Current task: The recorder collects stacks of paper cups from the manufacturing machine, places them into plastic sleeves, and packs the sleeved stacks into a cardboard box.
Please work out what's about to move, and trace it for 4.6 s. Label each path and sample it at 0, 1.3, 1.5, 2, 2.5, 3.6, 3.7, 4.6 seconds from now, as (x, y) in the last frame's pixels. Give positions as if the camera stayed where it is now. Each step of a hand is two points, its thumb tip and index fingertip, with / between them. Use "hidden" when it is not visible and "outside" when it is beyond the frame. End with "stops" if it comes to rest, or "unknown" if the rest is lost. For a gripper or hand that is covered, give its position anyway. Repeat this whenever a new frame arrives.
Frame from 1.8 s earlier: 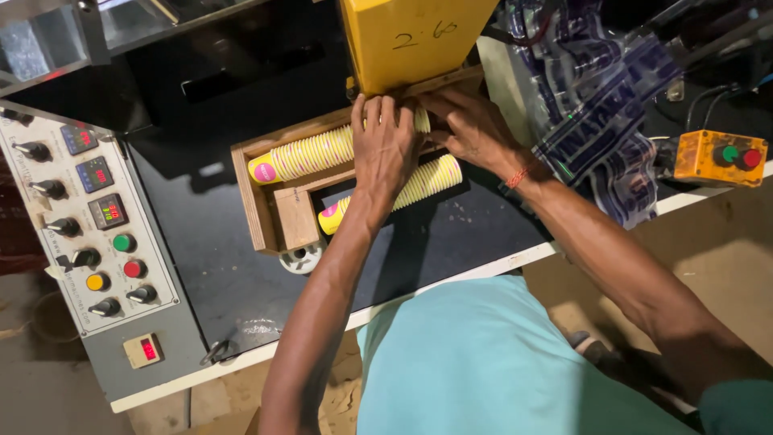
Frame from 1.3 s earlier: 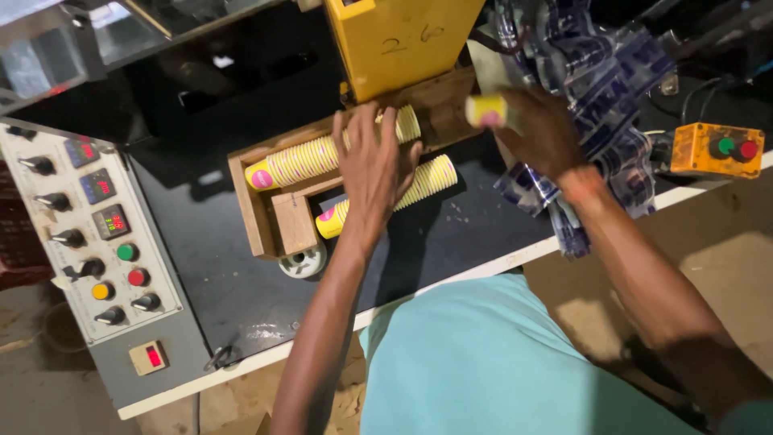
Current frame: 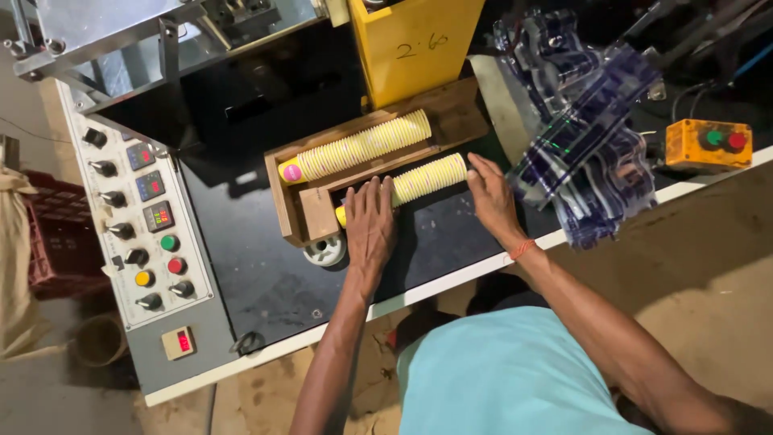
clear purple-printed plastic sleeve: (586, 127) (574, 126) (588, 119) (574, 126) (605, 121) (588, 163) (532, 205) hidden
left hand: (394, 209)/(386, 177) (519, 210)/(507, 205) (555, 188)/(537, 182) (522, 172)/(512, 176) (591, 166)/(583, 168) (620, 190)/(620, 197) (536, 217)/(539, 219) unknown
right hand: (468, 176)/(471, 154) (549, 185)/(545, 177) (572, 179)/(574, 179) (597, 166)/(596, 174) (619, 164)/(631, 171) (726, 237)/(716, 210) (696, 129)/(681, 112) (540, 152)/(548, 115)

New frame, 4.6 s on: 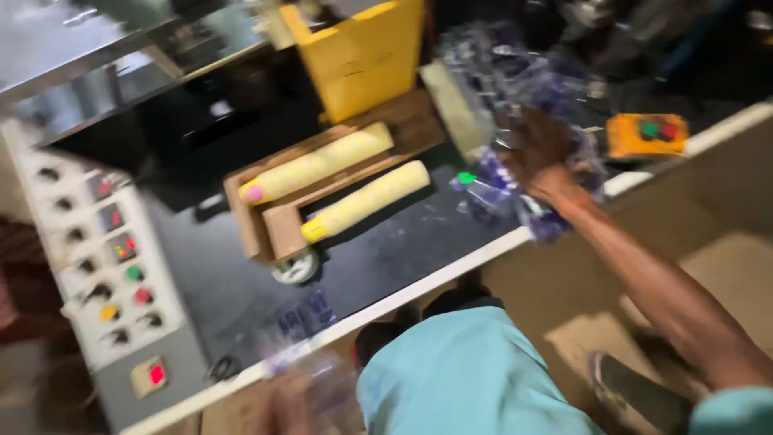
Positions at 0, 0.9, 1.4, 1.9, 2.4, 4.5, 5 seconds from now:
yellow paper cup stack: (316, 164) (319, 167) (336, 185) (466, 407) outside hidden outside
clear purple-printed plastic sleeve: hidden (332, 295) (332, 295) (332, 295) (339, 321) hidden (360, 379)
right hand: (499, 157)/(502, 122) (377, 157)/(346, 131) (411, 213)/(383, 171) (489, 385)/(461, 326) outside/(461, 393) unknown

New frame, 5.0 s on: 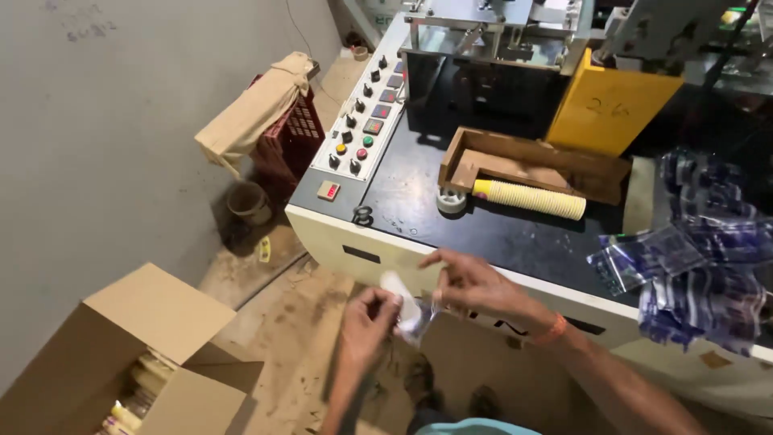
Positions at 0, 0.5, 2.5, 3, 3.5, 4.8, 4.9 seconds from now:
yellow paper cup stack: (401, 304) (423, 352) hidden hidden (454, 362) (426, 384) (420, 385)
clear purple-printed plastic sleeve: (408, 314) (412, 344) hidden hidden (425, 357) (407, 368) (400, 369)
left hand: (390, 293)/(391, 302) (366, 312)/(366, 313) unknown
right hand: (432, 299)/(419, 277) (411, 289)/(418, 299) unknown

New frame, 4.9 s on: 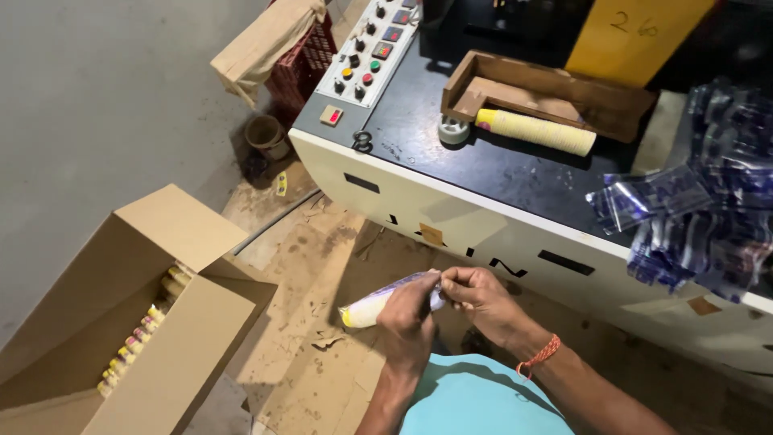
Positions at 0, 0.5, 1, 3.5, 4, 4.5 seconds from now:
yellow paper cup stack: (386, 302) (392, 287) (240, 271) hidden hidden hidden
clear purple-printed plastic sleeve: (389, 300) (387, 286) (240, 271) hidden hidden hidden
left hand: (430, 290)/(429, 271) (353, 277)/(357, 282) (235, 295)/(234, 291) unknown
right hand: (444, 283)/(439, 290) (395, 302)/(409, 282) (254, 283)/(267, 281) unknown

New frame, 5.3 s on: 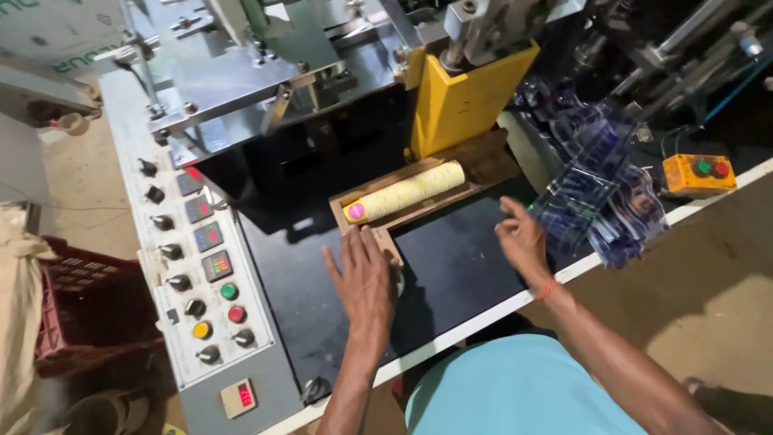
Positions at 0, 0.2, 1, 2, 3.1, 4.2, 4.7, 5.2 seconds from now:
left hand: (394, 262)/(365, 228) (391, 262)/(361, 229) (395, 240)/(356, 207) (454, 324)/(432, 293) unknown
right hand: (498, 227)/(504, 199) (467, 215)/(475, 180) (427, 229)/(429, 180) (469, 211)/(470, 174) outside outside outside outside

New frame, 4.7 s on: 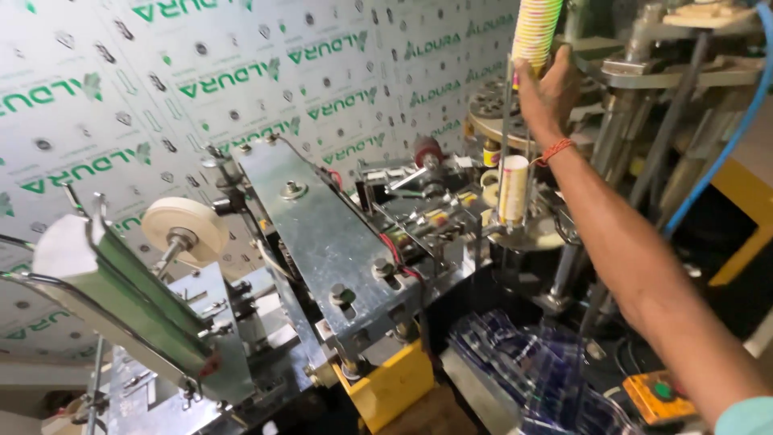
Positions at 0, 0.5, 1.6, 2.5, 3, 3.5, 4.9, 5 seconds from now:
yellow paper cup stack: (535, 34) (537, 66) (454, 410) (440, 423) (445, 423) (442, 418) outside outside
right hand: (519, 62)/(545, 62) (519, 146)/(536, 126) outside (479, 414)/(467, 381) outside/(420, 422) outside/(416, 422) outside outside

